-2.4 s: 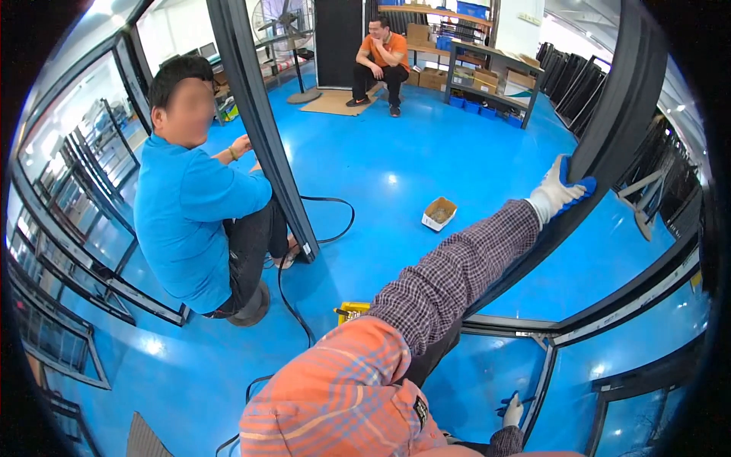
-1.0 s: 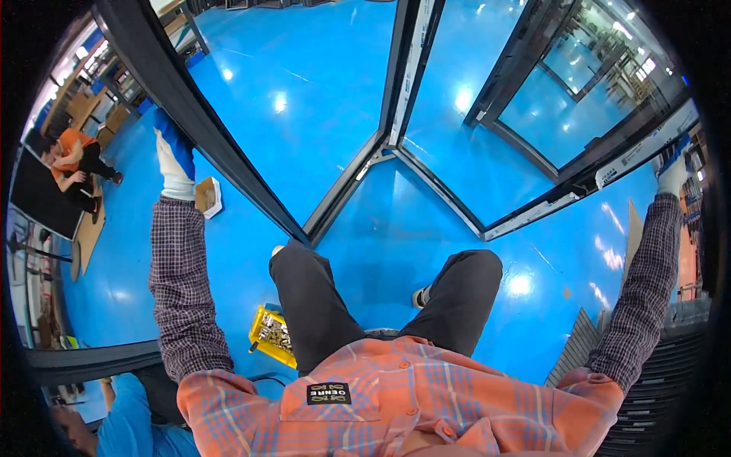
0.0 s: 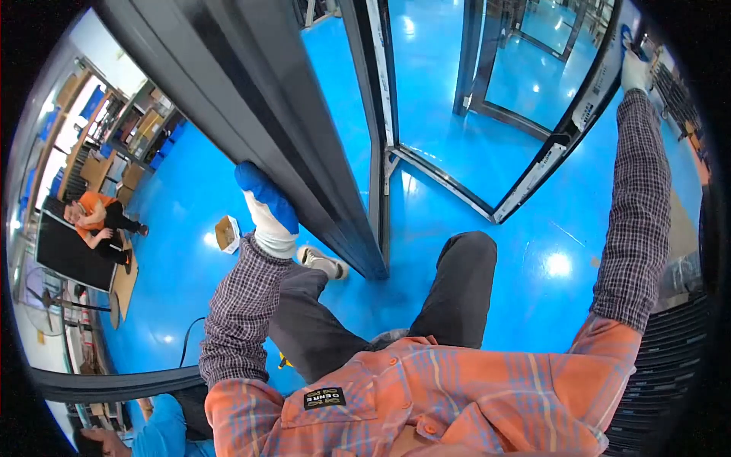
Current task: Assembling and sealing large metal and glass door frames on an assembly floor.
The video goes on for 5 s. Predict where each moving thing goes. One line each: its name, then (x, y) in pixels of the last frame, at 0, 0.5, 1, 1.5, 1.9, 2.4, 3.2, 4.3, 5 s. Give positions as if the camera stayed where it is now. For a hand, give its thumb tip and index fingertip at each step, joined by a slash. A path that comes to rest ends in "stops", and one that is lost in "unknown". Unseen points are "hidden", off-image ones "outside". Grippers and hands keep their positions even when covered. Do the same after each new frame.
black-framed glass door panel: (491, 80) (495, 29) (499, 7) (499, 10) outside hidden hidden hidden hidden
black marker pen: hidden (648, 66) (651, 96) (652, 107) (653, 119) hidden hidden hidden hidden
left hand: (251, 171)/(260, 139) (245, 173)/(266, 141) (137, 90)/(158, 40) (130, 133)/(135, 92) unknown
right hand: (625, 43)/(633, 50) (628, 46)/(630, 47) (629, 67)/(621, 65) (597, 73)/(580, 72) (631, 77)/(610, 54) unknown

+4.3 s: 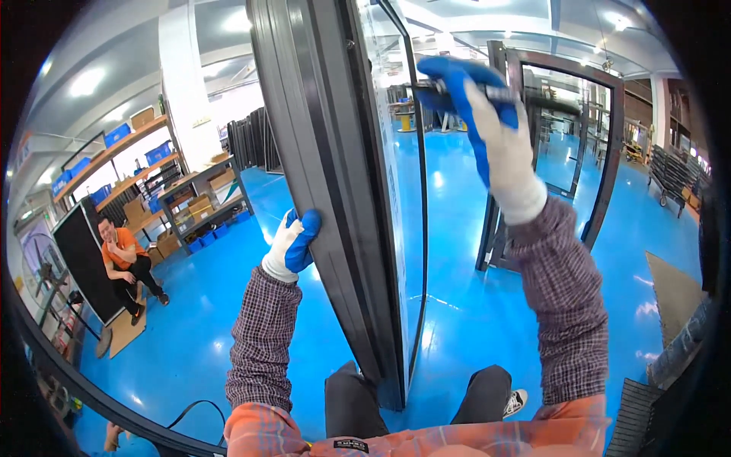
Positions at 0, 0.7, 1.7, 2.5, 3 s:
black marker pen: (491, 94) (373, 34) hidden hidden hidden
right hand: (455, 107)/(459, 67) (347, 58)/(353, 61) (369, 46)/(367, 46) (363, 38)/(372, 41) (374, 97)/(380, 88)

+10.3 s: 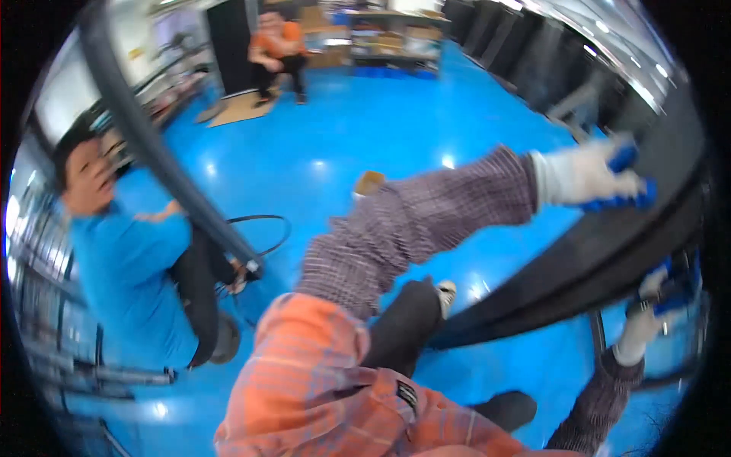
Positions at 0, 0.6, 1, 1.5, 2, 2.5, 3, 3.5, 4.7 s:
black-framed glass door panel: (628, 303) (641, 285) (642, 351) (636, 355) (632, 329) (616, 310) (593, 304) stops
black marker pen: hidden (665, 321) hidden hidden hidden (607, 382) (492, 316) (507, 299) (497, 308)
left hand: (636, 189)/(630, 168) (638, 131)/(648, 121) (605, 134)/(620, 101) (581, 152)/(599, 136) (504, 61)/(524, 59) (432, 175)/(435, 171) (489, 315)/(485, 322) (478, 300)/(485, 300) (479, 311)/(486, 303)
right hand: (656, 257)/(680, 239) (669, 284)/(698, 270) unknown

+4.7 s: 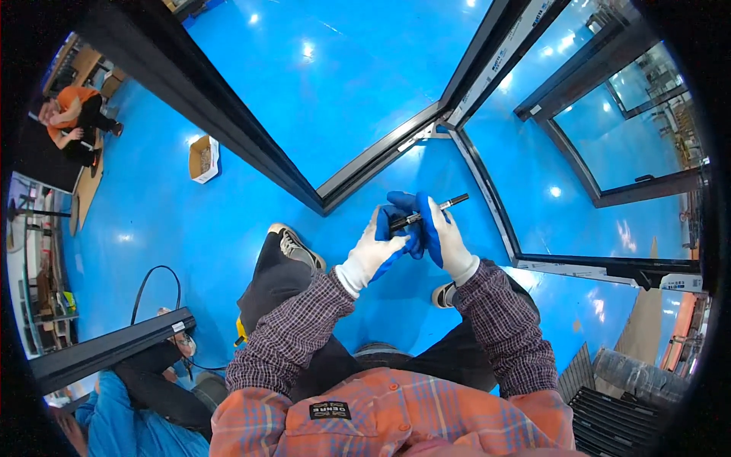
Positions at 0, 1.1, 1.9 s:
left hand: (405, 232)/(410, 211) (269, 335)/(267, 333) (417, 255)/(410, 213)
right hand: (427, 193)/(399, 193) (379, 224)/(373, 224) (400, 167)/(391, 177)

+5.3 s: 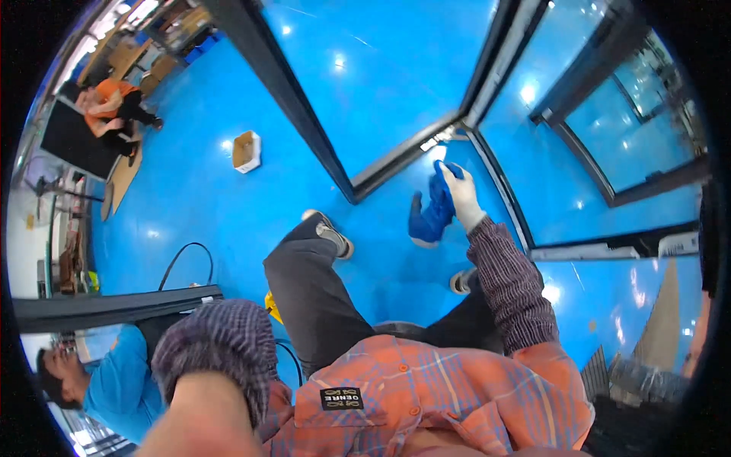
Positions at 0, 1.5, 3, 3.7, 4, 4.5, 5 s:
blue and white work glove: (431, 213) (435, 223) (438, 244) (425, 221) (439, 242) (436, 250) hidden
left hand: outside (360, 210)/(356, 209) (303, 186)/(306, 197) (572, 275)/(566, 273) (566, 321)/(563, 321) (566, 323)/(567, 321) (582, 294)/(585, 301)
right hand: (443, 168)/(441, 174) (434, 182)/(439, 191) (410, 214)/(420, 212) (412, 215)/(423, 211) (417, 210)/(429, 206) (411, 214)/(420, 208) (408, 213)/(419, 212)

